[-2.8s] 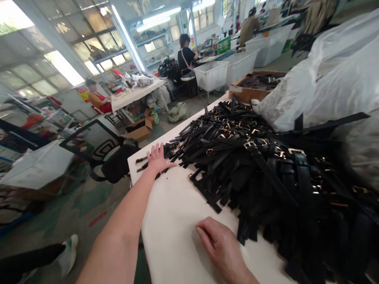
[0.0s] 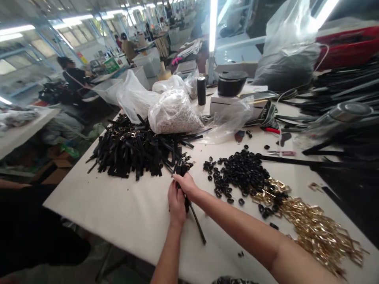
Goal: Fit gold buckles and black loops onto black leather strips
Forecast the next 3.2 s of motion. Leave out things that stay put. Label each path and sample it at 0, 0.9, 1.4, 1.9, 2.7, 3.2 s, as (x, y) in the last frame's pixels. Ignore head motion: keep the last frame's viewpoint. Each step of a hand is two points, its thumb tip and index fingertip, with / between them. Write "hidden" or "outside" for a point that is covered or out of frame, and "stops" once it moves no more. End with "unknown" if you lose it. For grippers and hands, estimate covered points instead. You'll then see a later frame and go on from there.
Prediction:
bunch of black buckled straps: (183, 178) (180, 189) (180, 189) (180, 189) (180, 189) (183, 187)
left hand: (178, 189)/(175, 179) (182, 224)/(178, 211) (183, 224)/(179, 211) (191, 207)/(188, 197) (220, 163)/(214, 162) (195, 171)/(191, 164)
right hand: (173, 174)/(173, 173) outside outside outside outside outside

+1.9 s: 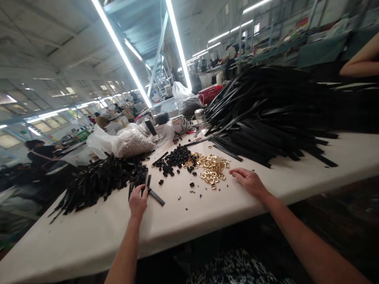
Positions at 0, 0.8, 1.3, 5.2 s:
bunch of black buckled straps: (138, 177) (138, 177) (141, 177) (131, 163)
left hand: (148, 187)/(146, 184) (167, 157)/(165, 160) (153, 171)/(150, 168) (134, 166)/(131, 166)

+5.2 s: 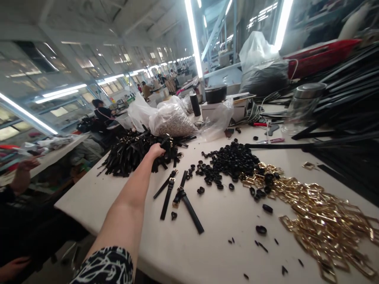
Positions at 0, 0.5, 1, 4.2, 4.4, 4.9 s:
pair of black buckled straps: (168, 189) (168, 189) (160, 182) hidden hidden hidden
small black loop: (174, 215) (174, 215) (174, 215) (171, 218) (178, 200) hidden
left hand: (167, 152)/(164, 151) (168, 192)/(163, 185) (163, 186)/(166, 180) (174, 213)/(169, 205) (181, 203)/(179, 197) (216, 164)/(209, 156)

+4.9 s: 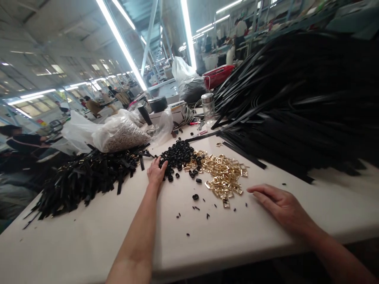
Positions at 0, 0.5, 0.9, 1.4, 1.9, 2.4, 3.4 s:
pile of black loops: (177, 156) (178, 157) (175, 161) (177, 163) (176, 161) (178, 163) (166, 185)
left hand: (165, 162)/(160, 158) (168, 163)/(166, 158) (161, 152)/(162, 150) (160, 151)/(163, 151) (160, 150)/(164, 149) (161, 151)/(165, 148) (159, 157)/(162, 153)
right hand: (255, 193)/(248, 192) (261, 193)/(252, 192) (230, 145)/(220, 142) (180, 137)/(184, 136) (178, 133)/(179, 132) (176, 138)/(176, 138) (158, 179)/(158, 172)

